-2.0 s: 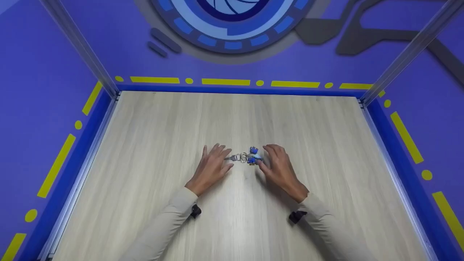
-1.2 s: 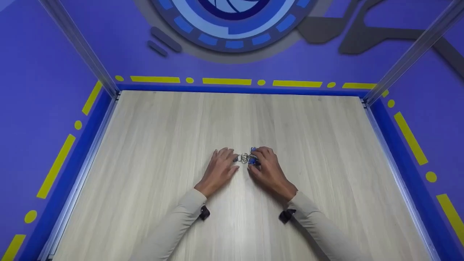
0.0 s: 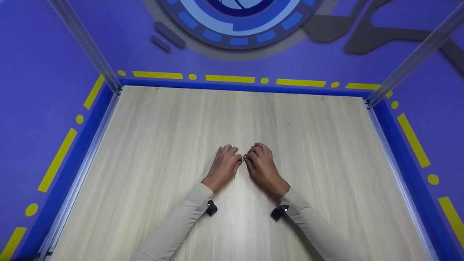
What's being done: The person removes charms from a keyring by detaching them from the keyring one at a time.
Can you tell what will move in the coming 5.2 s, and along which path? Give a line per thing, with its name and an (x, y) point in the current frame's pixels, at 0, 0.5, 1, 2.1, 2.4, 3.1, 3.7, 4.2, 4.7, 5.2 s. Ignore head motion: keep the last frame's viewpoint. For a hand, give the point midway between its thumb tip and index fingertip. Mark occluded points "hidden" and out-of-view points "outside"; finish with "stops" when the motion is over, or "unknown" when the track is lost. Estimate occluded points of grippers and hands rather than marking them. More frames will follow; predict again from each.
metal keyring with bunch of blue charms: (245, 157) (245, 161) (248, 166) (246, 167) (248, 169) (246, 167) (249, 166) (249, 167) (250, 169) (251, 170)
left hand: (244, 163) (244, 165) (247, 169) (248, 161) (251, 161) (249, 160) (250, 161) (251, 161) (253, 163) (253, 164)
right hand: (249, 161) (250, 164) (253, 165) (256, 160) (252, 164) (254, 168) (259, 163) stops

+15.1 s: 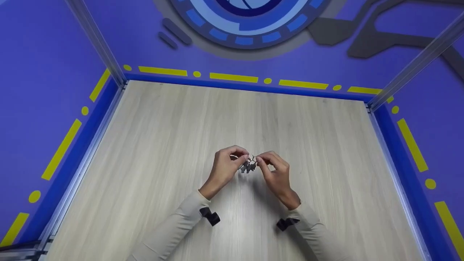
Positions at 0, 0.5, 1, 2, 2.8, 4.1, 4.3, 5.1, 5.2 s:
right hand: (259, 161) (259, 162) (258, 162) (260, 161) (259, 161) (268, 152) (268, 149) (265, 145) (266, 144)

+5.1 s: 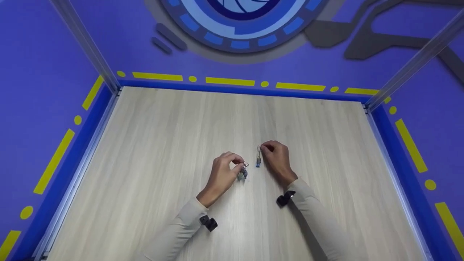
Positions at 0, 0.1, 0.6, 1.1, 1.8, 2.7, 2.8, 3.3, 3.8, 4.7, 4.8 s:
right hand: (264, 149) (264, 149) (265, 148) (262, 153) (260, 169) (253, 173) (253, 173) (255, 174) (259, 171) stops

